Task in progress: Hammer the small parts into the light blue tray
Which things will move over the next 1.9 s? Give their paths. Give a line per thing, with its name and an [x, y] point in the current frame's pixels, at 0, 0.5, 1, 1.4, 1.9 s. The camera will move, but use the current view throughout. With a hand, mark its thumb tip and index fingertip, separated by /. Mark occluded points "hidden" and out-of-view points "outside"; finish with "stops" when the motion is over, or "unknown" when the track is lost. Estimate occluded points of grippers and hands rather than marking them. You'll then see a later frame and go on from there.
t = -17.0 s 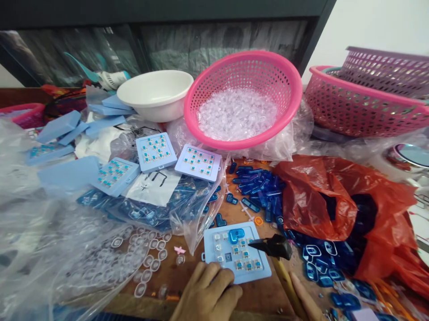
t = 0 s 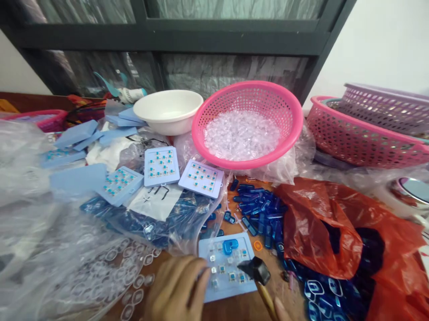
small clear plastic part: hidden hidden [151, 261] [177, 276] [224, 283]
left hand: [198, 270]/[204, 263] [156, 253]/[158, 248] [158, 256]/[159, 263] [176, 278]/[180, 266] [220, 283]/[228, 281]

